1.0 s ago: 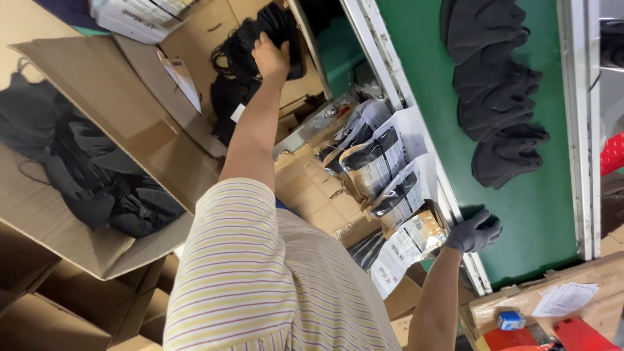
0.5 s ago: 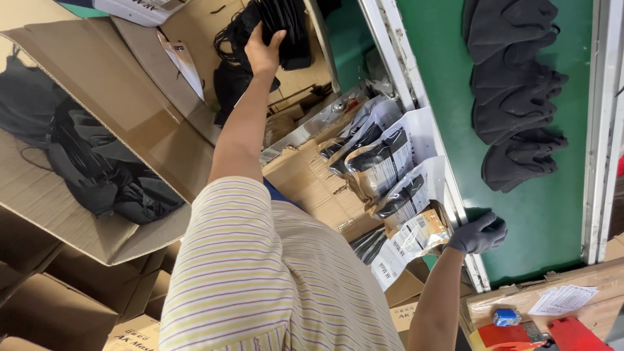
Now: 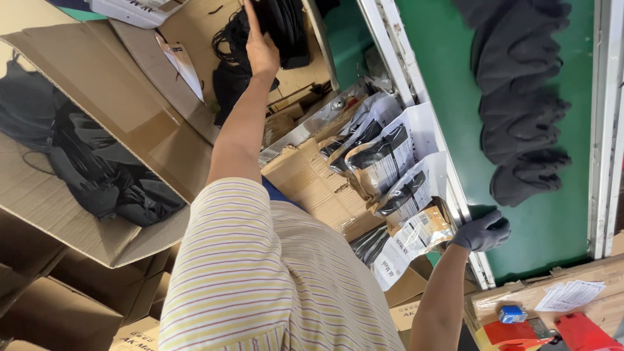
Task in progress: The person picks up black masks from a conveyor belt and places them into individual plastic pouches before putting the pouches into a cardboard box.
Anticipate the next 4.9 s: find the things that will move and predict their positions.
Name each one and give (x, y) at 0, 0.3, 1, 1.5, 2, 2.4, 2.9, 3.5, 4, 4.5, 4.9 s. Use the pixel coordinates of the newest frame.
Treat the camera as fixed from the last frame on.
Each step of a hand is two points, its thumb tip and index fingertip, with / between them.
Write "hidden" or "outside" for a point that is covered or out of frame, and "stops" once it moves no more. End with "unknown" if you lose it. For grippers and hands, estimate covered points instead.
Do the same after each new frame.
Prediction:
small bunch of black masks: hidden (255, 13) outside (544, 66) (531, 60) (535, 80) hidden hidden hidden hidden hidden
stack of black masks: (527, 175) (527, 175) (527, 175) (531, 165) (527, 125) (524, 140) (532, 266) (443, 263) (448, 255) (436, 249) (427, 271)
left hand: (271, 33)/(249, 7) (277, 7)/(255, 10) outside (502, 96)/(541, 76) (477, 92)/(512, 79) (490, 103)/(518, 95) (493, 272)/(513, 253) (416, 252)/(474, 243) (427, 243)/(465, 244) (395, 236)/(399, 233) (388, 260)/(390, 252)
right hand: (501, 212)/(506, 221) (497, 206)/(503, 214) (517, 215)/(525, 217) (530, 174)/(550, 187) (529, 136)/(562, 154) (520, 152)/(537, 148) (506, 285)/(539, 273) (428, 267)/(473, 261) (429, 257)/(451, 249) (426, 251)/(447, 239) (410, 274)/(434, 266)

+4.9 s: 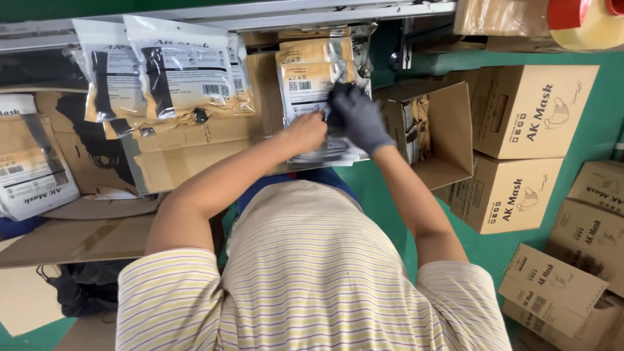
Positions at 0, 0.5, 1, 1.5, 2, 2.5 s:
stack of black masks: (338, 102) (365, 94) (348, 134) (362, 115) hidden hidden
AK Mask plastic pouch: (310, 99) (314, 93) (316, 82) (304, 95) (296, 148) (248, 142)
left hand: (323, 137)/(319, 129) (324, 126)/(324, 118) (339, 111)/(338, 109) (344, 125)/(350, 102) (333, 137)/(325, 137) (256, 96)/(246, 96)
right hand: (340, 123)/(339, 91) (363, 108)/(360, 79) (349, 123)/(346, 110) (354, 116)/(347, 109) (311, 153)/(305, 136) (259, 111)/(259, 105)

